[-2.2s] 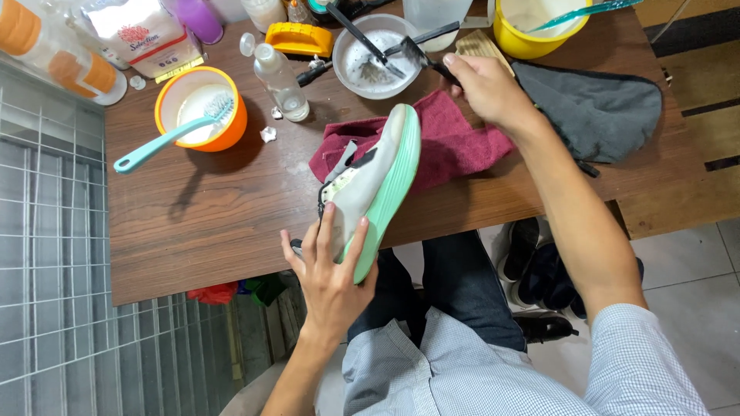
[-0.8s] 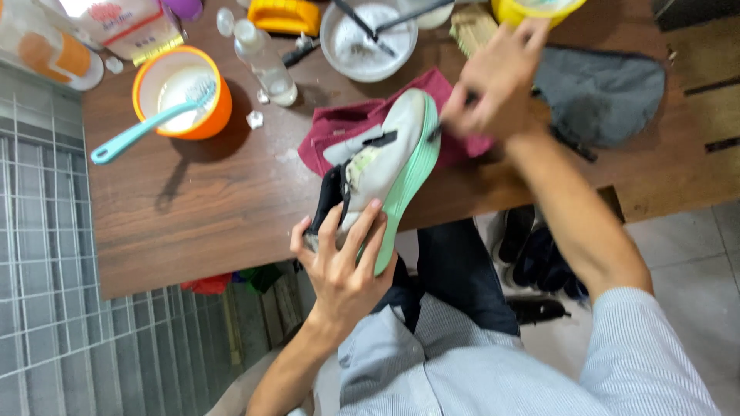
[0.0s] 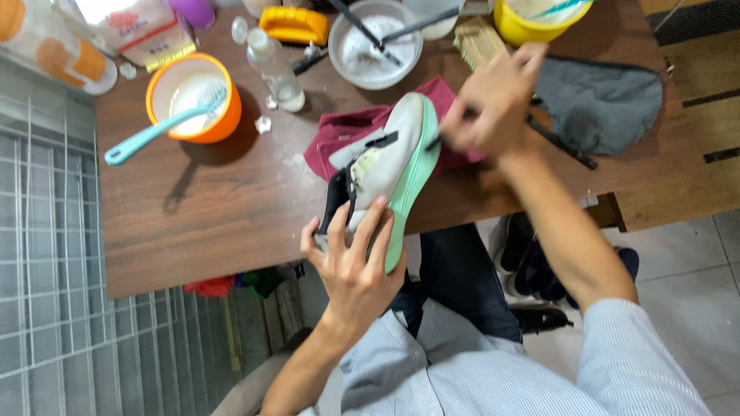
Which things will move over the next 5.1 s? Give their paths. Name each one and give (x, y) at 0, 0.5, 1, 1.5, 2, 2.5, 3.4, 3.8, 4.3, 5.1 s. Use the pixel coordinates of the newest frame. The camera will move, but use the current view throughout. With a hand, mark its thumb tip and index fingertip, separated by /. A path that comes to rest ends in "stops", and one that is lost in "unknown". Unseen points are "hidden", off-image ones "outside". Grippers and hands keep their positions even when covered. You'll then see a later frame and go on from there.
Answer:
grey sneaker with mint green sole: (385, 179) (385, 182) (379, 185) (370, 194) (371, 192) (369, 184) stops
small black scrubbing brush: (451, 128) (450, 116) (444, 130) (442, 138) (442, 141) (440, 153) (421, 178) (425, 169) (423, 174) (427, 160)
left hand: (391, 234)/(392, 214) (395, 230)/(394, 216) (381, 241)/(381, 226) (373, 248)/(368, 241) (374, 249)/(368, 241) (383, 241)/(376, 227) (384, 234)/(370, 214) stops
right hand: (464, 104)/(473, 119) (461, 88)/(471, 104) (458, 108)/(465, 118) (450, 113)/(460, 132) (456, 109)/(461, 126) (454, 126)/(463, 142) (433, 149)/(440, 168) (439, 139)/(444, 154) (437, 141)/(444, 159) (446, 131)/(453, 147)

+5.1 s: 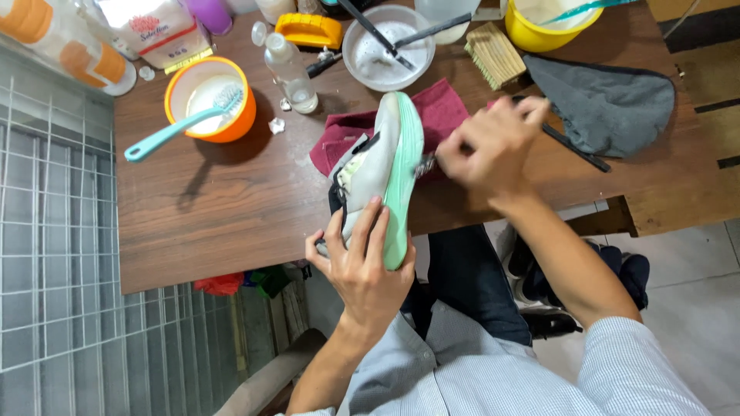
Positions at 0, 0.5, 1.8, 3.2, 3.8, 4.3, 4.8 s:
grey sneaker with mint green sole: (379, 179) (376, 180) (378, 190) (396, 181) (387, 181) (372, 181) (381, 184)
small black scrubbing brush: (441, 158) (449, 131) (457, 98) (451, 166) (439, 167) (422, 202) (421, 211)
left hand: (400, 231)/(388, 208) (394, 228)/(385, 213) (374, 242)/(364, 230) (404, 238)/(405, 220) (399, 238)/(397, 219) (394, 237)/(375, 224) (395, 246)/(357, 225)
right hand: (460, 130)/(467, 146) (468, 101)/(476, 124) (470, 66)/(475, 92) (467, 139)/(474, 159) (458, 136)/(465, 153) (434, 174)/(444, 193) (428, 180)/(441, 201)

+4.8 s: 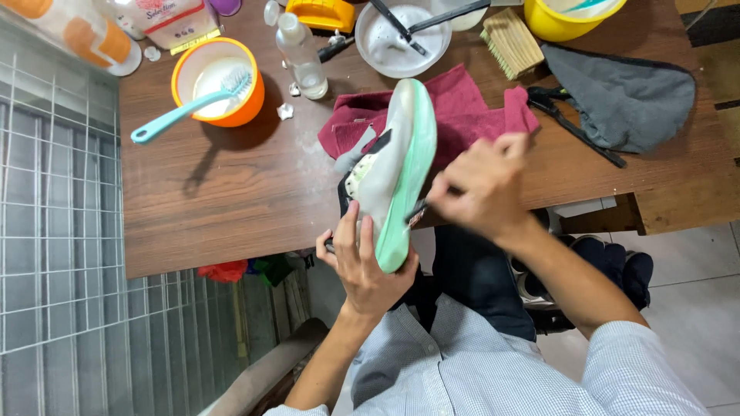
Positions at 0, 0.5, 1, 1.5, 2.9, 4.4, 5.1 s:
grey sneaker with mint green sole: (393, 173) (402, 172) (403, 172) (402, 168) (399, 164) (384, 159) (394, 156)
small black scrubbing brush: (432, 202) (434, 174) (444, 160) (449, 142) (434, 170) stops
left hand: (404, 237)/(369, 214) (405, 237)/(394, 217) (415, 236)/(401, 214) (423, 228)/(398, 205) (418, 225)/(393, 199) (408, 220)/(372, 196) (413, 220)/(356, 184)
right hand: (441, 170)/(454, 192) (422, 152)/(454, 152) (443, 126)/(454, 141) (463, 107)/(475, 127) (443, 134)/(453, 157) (449, 142)/(451, 162) (433, 136)/(446, 153)

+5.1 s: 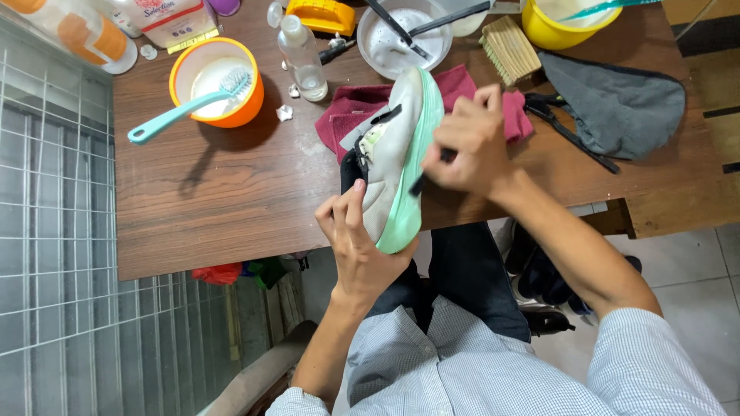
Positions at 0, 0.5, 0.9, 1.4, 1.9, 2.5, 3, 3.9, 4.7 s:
grey sneaker with mint green sole: (395, 159) (392, 160) (388, 161) (375, 169) (389, 201) (397, 174) (394, 174) (398, 176) (402, 174)
small black scrubbing brush: (429, 173) (420, 197) (426, 164) (401, 52) (419, 49) (430, 201) (429, 191) (441, 177) (445, 169)
left hand: (413, 222)/(359, 187) (410, 220)/(357, 186) (408, 227)/(342, 191) (390, 238)/(332, 205) (404, 280)/(337, 239) (416, 226)/(319, 199) (420, 232)/(316, 205) (420, 235)/(324, 206) (420, 238)/(334, 205)
right hand: (434, 140)/(447, 157) (424, 163)/(440, 174) (411, 145)/(440, 152) (415, 55)/(406, 40) (430, 50)/(423, 36) (424, 169)/(453, 185) (430, 157)/(446, 176) (446, 146)/(457, 166) (453, 134)/(457, 154)

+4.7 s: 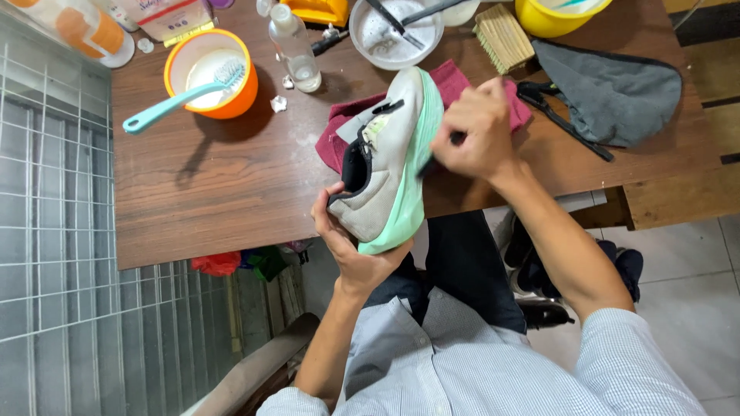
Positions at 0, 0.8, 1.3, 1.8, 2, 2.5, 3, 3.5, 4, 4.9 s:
grey sneaker with mint green sole: (391, 162) (387, 162) (390, 164) (393, 167) (389, 168) (389, 166) (401, 160) (416, 158) (423, 162) (413, 162)
small black scrubbing brush: (437, 158) (440, 164) (439, 192) (439, 172) (432, 210) (422, 224) (433, 219) (457, 204) (470, 186) (449, 193)
left hand: (410, 226)/(323, 191) (413, 218)/(311, 188) (414, 216)/(316, 189) (416, 226)/(324, 194) (418, 228)/(321, 194) (399, 224)/(318, 190) (413, 218)/(342, 181) (453, 219)/(372, 187) (456, 217)/(386, 191) (447, 215)/(362, 191)
right hand: (445, 122)/(449, 143) (440, 141)/(452, 160) (443, 153)/(458, 174) (450, 144)/(457, 159) (442, 174)/(451, 186) (435, 189)/(445, 195) (448, 183)/(458, 190) (466, 164)/(478, 176) (481, 146)/(499, 161) (450, 157)/(467, 165)

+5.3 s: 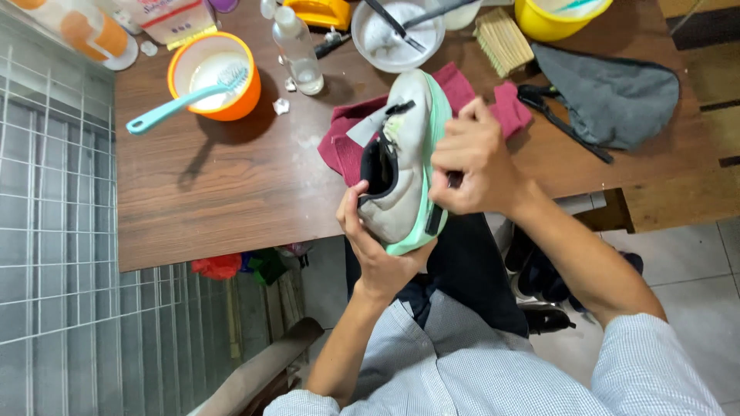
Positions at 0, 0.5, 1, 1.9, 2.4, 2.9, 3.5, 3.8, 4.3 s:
grey sneaker with mint green sole: (406, 162) (399, 164) (417, 157) (455, 154) (524, 164) (537, 186) (526, 176) (531, 175) (535, 172)
small black scrubbing brush: (441, 205) (435, 189) (458, 210) (479, 214) (538, 200) (552, 208) (536, 234) (550, 226) (562, 221)
left hand: (439, 218)/(349, 189) (434, 230)/(345, 195) (457, 214)/(378, 184) (474, 216)/(383, 180) (520, 227)/(440, 178) (528, 234)/(463, 189) (526, 235)/(455, 182) (533, 231)/(465, 170) (537, 229)/(465, 168)
right hand: (433, 171)/(455, 180) (432, 157)/(451, 169) (463, 173)/(477, 183) (480, 179)/(501, 191) (545, 178)/(559, 190) (570, 186)/(579, 202) (547, 201)/(560, 219) (565, 198)/(576, 219) (577, 190)/(586, 212)

